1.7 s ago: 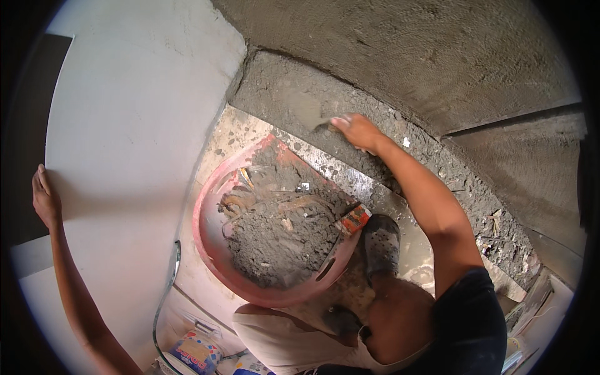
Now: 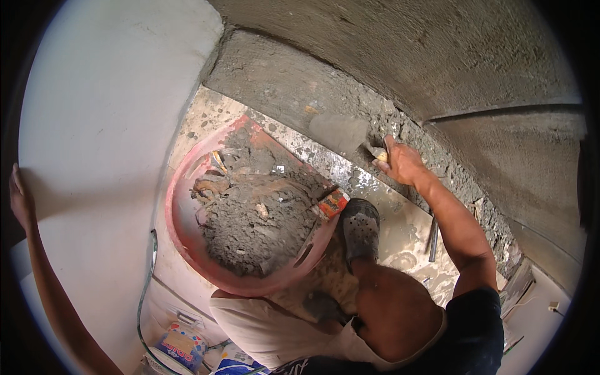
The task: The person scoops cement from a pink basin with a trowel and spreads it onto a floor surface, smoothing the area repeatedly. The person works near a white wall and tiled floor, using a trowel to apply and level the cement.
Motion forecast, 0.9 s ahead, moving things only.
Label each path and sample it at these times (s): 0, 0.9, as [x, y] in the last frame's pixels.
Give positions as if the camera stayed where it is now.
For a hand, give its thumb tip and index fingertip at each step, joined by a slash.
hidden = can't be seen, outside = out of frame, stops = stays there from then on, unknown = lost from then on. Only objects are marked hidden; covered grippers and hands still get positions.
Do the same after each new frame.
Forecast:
metal trowel with wooden handle: [345, 137] [306, 62]
right hand: [380, 156]/[389, 144] [321, 110]/[334, 110]

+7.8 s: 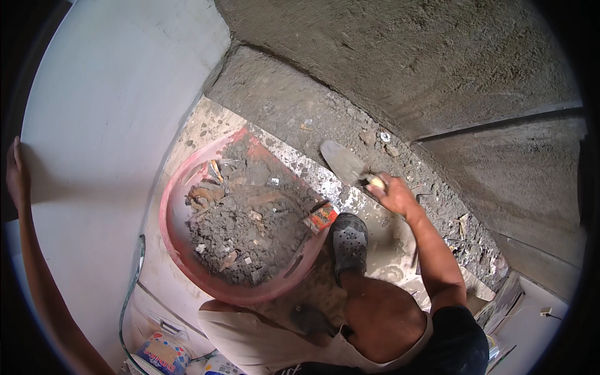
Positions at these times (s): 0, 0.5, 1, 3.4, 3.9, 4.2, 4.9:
metal trowel with wooden handle: [348, 166] [362, 146] [338, 127] [294, 131] [346, 162] [349, 137] [320, 125]
right hand: [368, 188]/[376, 183] [376, 158]/[386, 154] [360, 155]/[370, 143] [308, 141]/[322, 141] [365, 175]/[375, 173] [367, 152]/[377, 148] [347, 153]/[356, 143]

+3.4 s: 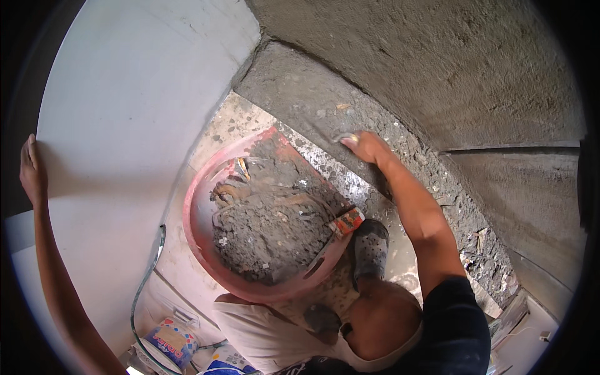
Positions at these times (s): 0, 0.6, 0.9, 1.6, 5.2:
metal trowel with wooden handle: [324, 128] [375, 164] [380, 139] [353, 126] [385, 139]
right hand: [339, 140]/[353, 140] [393, 179]/[403, 177] [397, 155]/[407, 152] [378, 157]/[388, 147] [392, 150]/[391, 161]

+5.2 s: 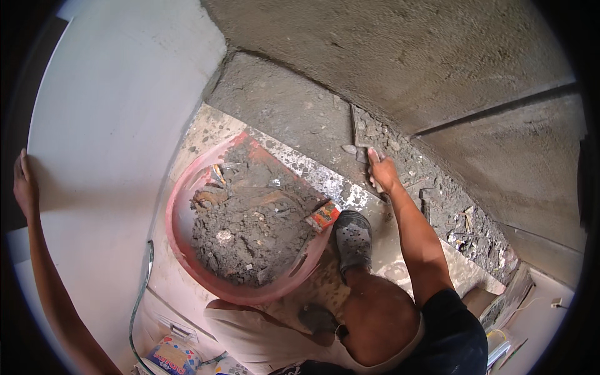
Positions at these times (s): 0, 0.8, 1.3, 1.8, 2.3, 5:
metal trowel with wooden handle: [357, 134] [378, 140] [348, 146] [317, 143] [359, 154] [392, 215]
metal-handled chipping hammer: [423, 203] [423, 203] [423, 203] [423, 203] [423, 203] [343, 121]
right hand: [365, 144]/[366, 156] [392, 159]/[399, 156] [370, 169]/[379, 164] [332, 159]/[337, 157] [381, 176]/[389, 169] [365, 148]/[373, 157]

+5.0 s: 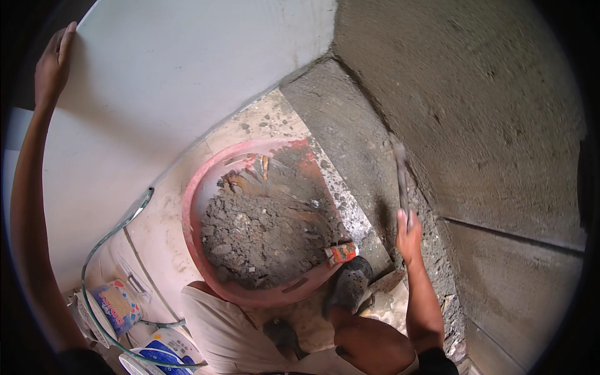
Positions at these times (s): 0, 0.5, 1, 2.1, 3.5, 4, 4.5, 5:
metal-handled chipping hammer: [403, 183] [352, 89] [349, 85] [351, 60] [368, 70] [333, 97] [319, 101] [366, 75]
right hand: [403, 211]/[404, 221] [360, 102]/[368, 110] [355, 100]/[365, 109] [353, 99]/[359, 101] [363, 103]/[371, 109] [345, 116]/[354, 124] [334, 114]/[345, 124] [363, 112]/[365, 127]

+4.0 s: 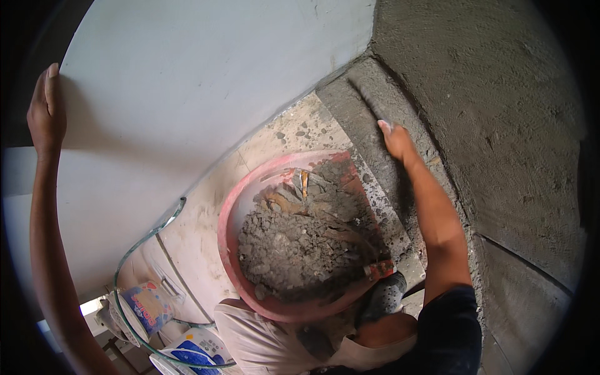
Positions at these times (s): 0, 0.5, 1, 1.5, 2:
metal-handled chipping hammer: [369, 102] [354, 106] [406, 81] [430, 90] [412, 115]
right hand: [382, 121]/[390, 129] [370, 119]/[381, 129] [404, 123]/[404, 136] [417, 135]/[416, 143] [424, 151]/[430, 157]

